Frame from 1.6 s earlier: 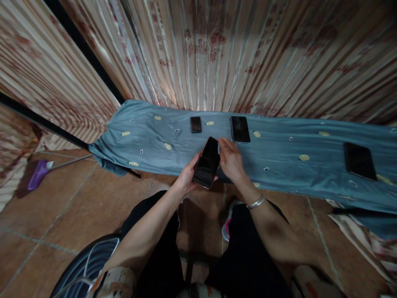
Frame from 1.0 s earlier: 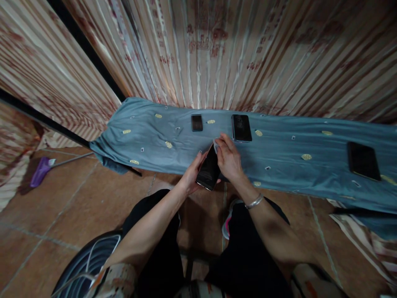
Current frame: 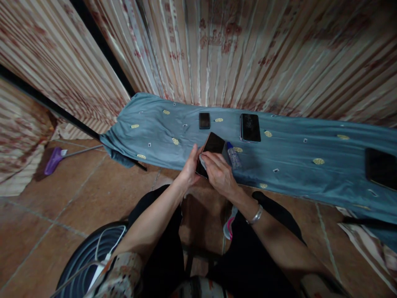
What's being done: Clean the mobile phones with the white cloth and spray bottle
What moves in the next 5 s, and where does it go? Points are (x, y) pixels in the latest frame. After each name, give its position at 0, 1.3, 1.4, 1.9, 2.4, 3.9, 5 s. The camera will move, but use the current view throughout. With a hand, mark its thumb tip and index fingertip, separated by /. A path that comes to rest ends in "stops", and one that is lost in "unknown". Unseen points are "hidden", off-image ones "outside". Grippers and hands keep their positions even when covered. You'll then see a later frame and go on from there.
flip phone with checkered case: (209, 152) (199, 145) (198, 145) (204, 150) (211, 155) (217, 166) (212, 154)
white cloth: hidden (203, 164) (203, 163) (212, 155) (224, 149) (228, 146) (206, 158)
left hand: (197, 143)/(212, 142) (187, 138)/(197, 134) (187, 138)/(198, 134) (193, 142)/(203, 138) (201, 146)/(214, 141) (212, 152)/(223, 151) (201, 145)/(213, 142)
right hand: (207, 164)/(196, 156) (209, 170)/(197, 163) (210, 169)/(198, 163) (217, 160)/(207, 153) (228, 152)/(219, 144) (232, 149)/(223, 141) (211, 165)/(200, 155)

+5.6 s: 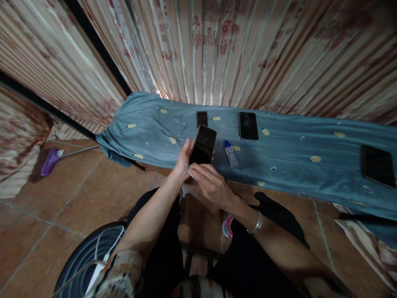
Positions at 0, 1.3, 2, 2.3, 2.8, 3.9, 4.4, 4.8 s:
flip phone with checkered case: (203, 147) (216, 155) (202, 157) (201, 156) (206, 160) (213, 163) (208, 164) (208, 154)
white cloth: (191, 171) (237, 156) (220, 169) (217, 173) (233, 156) (222, 156) (211, 158) (201, 160)
left hand: (190, 138)/(204, 135) (206, 149)/(217, 148) (187, 139)/(204, 145) (185, 136)/(202, 145) (199, 143)/(209, 146) (204, 142)/(215, 147) (204, 141)/(214, 149) (197, 138)/(207, 146)
right hand: (198, 178)/(185, 172) (236, 141)/(238, 142) (215, 163)/(210, 158) (211, 167)/(206, 163) (230, 146)/(227, 146) (223, 156)/(214, 156) (212, 161)/(201, 152) (206, 168)/(195, 159)

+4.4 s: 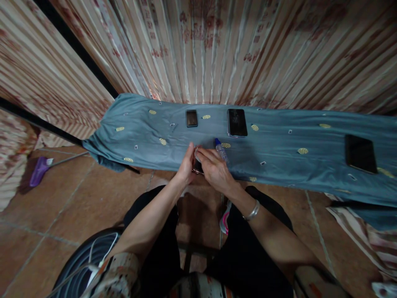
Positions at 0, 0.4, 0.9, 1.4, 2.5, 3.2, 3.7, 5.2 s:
flip phone with checkered case: (198, 164) (198, 154) (192, 152) (197, 155) (189, 151) (192, 154) (200, 165) (200, 158)
white cloth: (200, 158) (190, 160) (197, 155) (207, 150) (196, 158) (194, 161) hidden (218, 155)
left hand: (193, 140)/(203, 148) (185, 138)/(196, 146) (182, 137)/(190, 142) (191, 143)/(196, 141) (183, 144)/(184, 141) (182, 140)/(195, 148) (196, 145)/(207, 143) (192, 139)/(200, 142)
right hand: (201, 161)/(191, 152) (196, 167)/(185, 159) (202, 162)/(192, 155) (210, 151)/(203, 145) (198, 161)/(190, 155) (191, 161)/(185, 156) (199, 148)/(194, 147) (218, 150)/(213, 151)

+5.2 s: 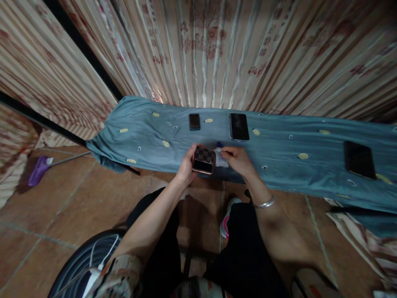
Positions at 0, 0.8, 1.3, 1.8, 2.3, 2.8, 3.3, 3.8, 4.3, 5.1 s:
flip phone with checkered case: (203, 161) (204, 147) (218, 141) (223, 137) (242, 129) (226, 123) (237, 120) stops
white cloth: (220, 158) (221, 166) (232, 161) (236, 157) (251, 148) (235, 140) (241, 136) (246, 132) (251, 128) (215, 143)
left hand: (196, 142)/(203, 145) (193, 133)/(203, 136) (211, 131)/(217, 132) (221, 130)/(222, 130) unknown
right hand: (221, 153)/(216, 153) (212, 154)/(213, 156) (226, 146)/(229, 150) (231, 141)/(236, 148) (249, 135)/(251, 140) (233, 128)/(232, 132) (245, 128)/(241, 132) (247, 124)/(243, 130) (249, 121)/(249, 121) (212, 133)/(207, 131)

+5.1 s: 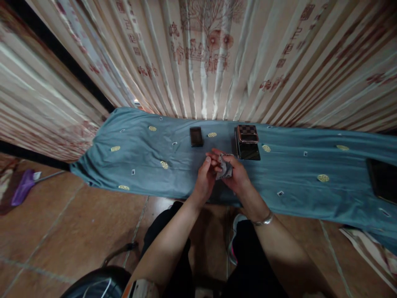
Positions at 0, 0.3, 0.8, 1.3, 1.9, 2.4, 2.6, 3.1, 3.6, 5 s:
white cloth: (223, 168) (208, 164) (208, 175) (198, 169) (204, 170) (206, 169) (207, 171) (207, 173) (206, 172) (231, 172)
clear spray bottle with blue cap: hidden hidden hidden (231, 175) (234, 184) (223, 181) (221, 183) (220, 185) (227, 181) hidden
left hand: (209, 155)/(218, 163) (199, 155)/(214, 159) (207, 171)/(208, 172) (199, 163)/(198, 165) (205, 165)/(205, 165) (206, 166)/(208, 166) (208, 167)/(209, 167) (210, 169)/(210, 170) (205, 167)/(206, 166) (204, 148)/(188, 133)
right hand: (220, 156)/(213, 152) (205, 162)/(202, 156) (212, 172)/(211, 169) (227, 169)/(229, 160) (232, 174)/(224, 172) (218, 180)/(217, 170) (217, 183)/(216, 161) (216, 184)/(212, 167) (221, 178)/(218, 161) (237, 166)/(231, 169)

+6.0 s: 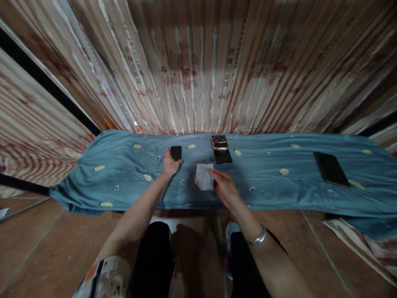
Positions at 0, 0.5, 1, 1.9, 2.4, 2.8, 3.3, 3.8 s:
white cloth: (204, 176) (210, 167) (192, 174) (196, 174) (195, 173) (193, 173) (189, 175) (182, 186)
small black phone: (186, 168) (192, 181) (191, 187) (194, 189) (196, 189) (192, 189) (187, 188) (183, 174)
right hand: (208, 170)/(205, 173) (211, 164)/(205, 164) (194, 183)/(190, 173) (202, 179)/(195, 172) (201, 180)/(194, 172) (195, 185)/(191, 170) (185, 196)/(183, 175) (178, 212)/(174, 188)

